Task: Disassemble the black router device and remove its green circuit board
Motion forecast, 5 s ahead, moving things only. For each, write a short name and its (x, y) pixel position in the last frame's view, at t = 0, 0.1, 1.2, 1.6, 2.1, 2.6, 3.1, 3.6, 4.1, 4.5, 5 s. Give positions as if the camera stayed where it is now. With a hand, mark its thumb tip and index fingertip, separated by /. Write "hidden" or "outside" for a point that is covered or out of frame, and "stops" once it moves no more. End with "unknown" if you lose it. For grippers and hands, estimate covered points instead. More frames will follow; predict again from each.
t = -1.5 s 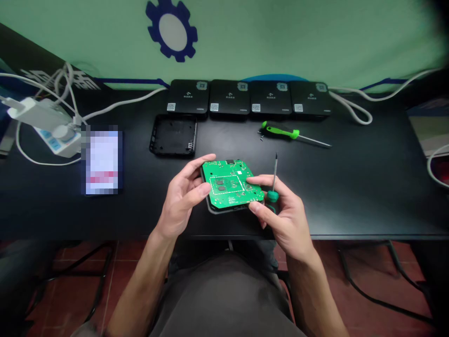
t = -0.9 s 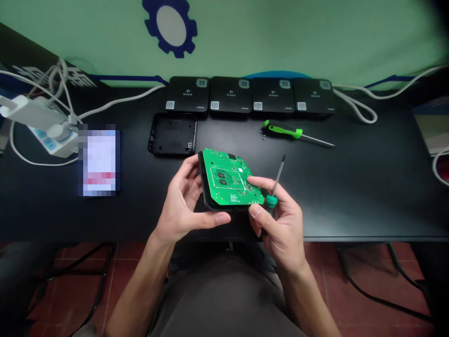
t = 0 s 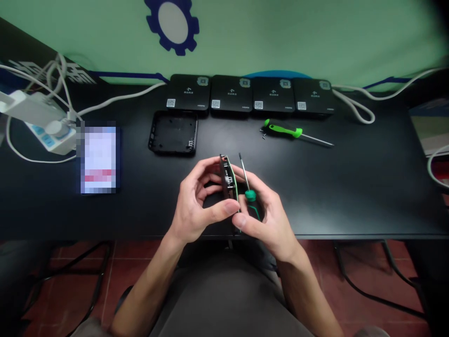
black router shell with green circuit board: (231, 191) (232, 192) (237, 193) (237, 194) (238, 192) (239, 194) (240, 194) (240, 196) (239, 199) (239, 203) (238, 206)
teal and black handled screwdriver: (250, 194) (252, 192) (254, 193) (254, 195) (256, 194) (256, 194) (257, 195) (258, 195) (260, 198) (261, 201) (262, 201)
left hand: (239, 207)/(225, 161) (239, 204)/(226, 162) (250, 199)/(231, 165) (250, 200)/(232, 165) (246, 196)/(232, 165) (242, 187)/(233, 165) (246, 196)/(232, 165) (255, 220)/(233, 164) (252, 233)/(236, 165) (252, 248)/(241, 166) (254, 255)/(245, 168)
right hand: (226, 219)/(229, 168) (234, 205)/(232, 167) (241, 206)/(233, 167) (240, 206)/(234, 168) (242, 204)/(236, 168) (244, 204)/(235, 167) (245, 204)/(235, 168) (239, 211)/(236, 169) (238, 237)/(237, 169) (237, 248)/(240, 172) (233, 246)/(242, 173)

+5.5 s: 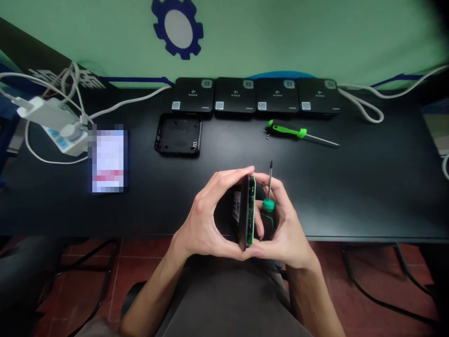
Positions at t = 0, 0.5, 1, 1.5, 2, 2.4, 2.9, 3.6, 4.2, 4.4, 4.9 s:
black router shell with green circuit board: (245, 211) (243, 212) (241, 214) (229, 206) (223, 199) (222, 199) (214, 220) (237, 187) (244, 191) (245, 192) (247, 194)
teal and black handled screwdriver: (269, 203) (266, 205) (264, 207) (264, 206) (265, 206) (267, 208) (295, 170) (276, 168) stops
left hand: (259, 256)/(255, 173) (260, 255)/(254, 175) (259, 252)/(252, 175) (254, 268)/(234, 165) (237, 252)/(226, 160) (230, 251)/(225, 159) (175, 225)/(230, 168) (212, 161)/(261, 174) (214, 164)/(258, 172) (217, 166)/(259, 174) (220, 165)/(262, 178)
right hand: (237, 249)/(251, 175) (238, 250)/(252, 177) (237, 251)/(250, 177) (233, 243)/(245, 174) (230, 238)/(244, 175) (230, 238)/(248, 177) (290, 181)/(287, 154) (295, 185)/(290, 167) (280, 194)/(266, 188) (280, 194)/(267, 189) (276, 195)/(259, 183)

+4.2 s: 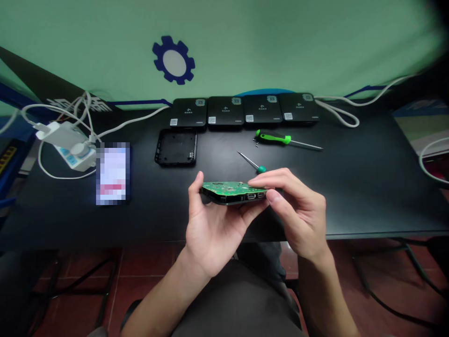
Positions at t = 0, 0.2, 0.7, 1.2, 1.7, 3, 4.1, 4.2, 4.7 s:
black router shell with green circuit board: (234, 192) (235, 193) (237, 194) (235, 198) (239, 199) (247, 204) (242, 211) (241, 214) (259, 246)
left hand: (206, 169)/(247, 176) (209, 171)/(249, 177) (212, 170)/(251, 180) (221, 172)/(246, 182) (229, 177)/(239, 189) (237, 192)/(229, 183) (257, 225)/(225, 179) (270, 247)/(225, 179) (284, 284)/(232, 192)
right hand: (266, 192)/(253, 188) (266, 193)/(253, 189) (261, 193)/(248, 184) (262, 197)/(244, 187) (266, 202)/(242, 190) (279, 217)/(243, 188) (267, 242)/(245, 194) (266, 248)/(246, 187) (280, 290)/(244, 191)

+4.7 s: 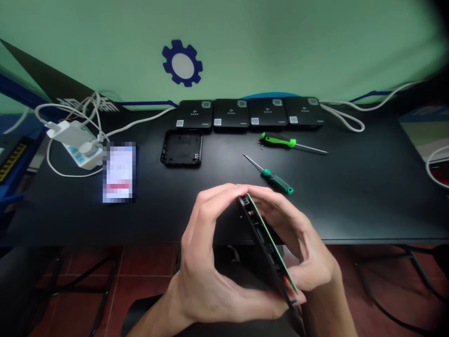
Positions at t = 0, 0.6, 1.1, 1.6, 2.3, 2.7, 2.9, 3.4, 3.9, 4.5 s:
black router shell with green circuit board: (267, 248) (264, 230) (265, 230) (262, 224) (256, 218) (252, 211) (247, 203) (240, 208) (233, 194) (239, 203)
left hand: (292, 286)/(241, 194) (275, 248)/(261, 198) (277, 246)/(262, 198) (270, 240)/(254, 190) (263, 233)/(248, 184) (264, 236)/(242, 179) (254, 234)/(239, 173) (218, 196)/(250, 185) (239, 196)/(238, 187) (244, 213)/(252, 189)
right hand: (287, 292)/(251, 193) (277, 265)/(251, 188) (279, 261)/(255, 187) (272, 242)/(253, 188) (264, 234)/(248, 190) (258, 228)/(252, 187) (246, 229)/(255, 182) (238, 236)/(250, 188) (229, 212)/(246, 179) (229, 210)/(280, 178)

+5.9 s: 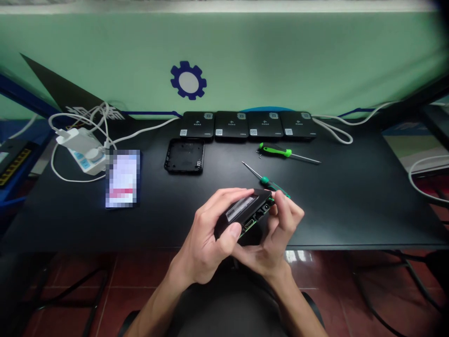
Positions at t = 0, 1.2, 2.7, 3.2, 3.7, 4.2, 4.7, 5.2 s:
black router shell with green circuit board: (245, 213) (254, 203) (261, 202) (264, 202) (266, 202) (263, 207) (256, 210) (260, 213)
left hand: (246, 225)/(257, 195) (246, 210)/(255, 194) (251, 231)/(256, 201) (247, 226)/(257, 202) (248, 228)/(257, 203) (248, 231)/(257, 205) (252, 228)/(262, 202) (262, 236)/(259, 194)
right hand: (230, 227)/(282, 196) (231, 218)/(284, 179) (256, 214)/(275, 173) (260, 211)/(275, 175) (263, 213)/(273, 176) (255, 221)/(277, 176) (242, 232)/(277, 177) (237, 239)/(292, 179)

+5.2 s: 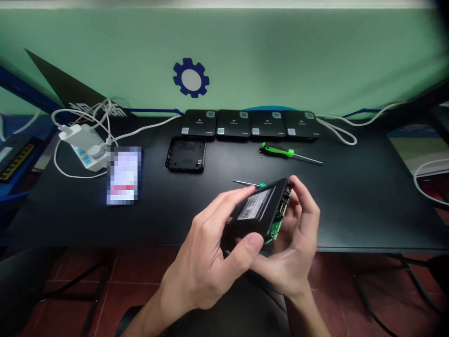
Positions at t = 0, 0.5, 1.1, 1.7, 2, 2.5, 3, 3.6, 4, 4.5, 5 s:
black router shell with green circuit board: (260, 213) (252, 220) (249, 219) (235, 214) (228, 211) (227, 221) (229, 229) (235, 240) (233, 235) (237, 223) (255, 242)
left hand: (262, 236)/(260, 193) (261, 241)/(246, 190) (254, 232)/(251, 190) (216, 202)/(247, 196) (208, 191)/(237, 202) (203, 198)/(238, 198) (195, 220)/(245, 208) (204, 251)/(257, 236) (207, 244)/(255, 211) (218, 256)/(242, 187) (261, 283)/(258, 201)
right hand: (237, 238)/(294, 179) (231, 248)/(289, 204) (237, 238)/(283, 196) (231, 236)/(266, 184) (223, 239)/(256, 182) (234, 249)/(267, 196) (243, 237)/(253, 198) (247, 235)/(263, 229) (248, 232)/(262, 220) (218, 248)/(260, 191) (239, 251)/(283, 223)

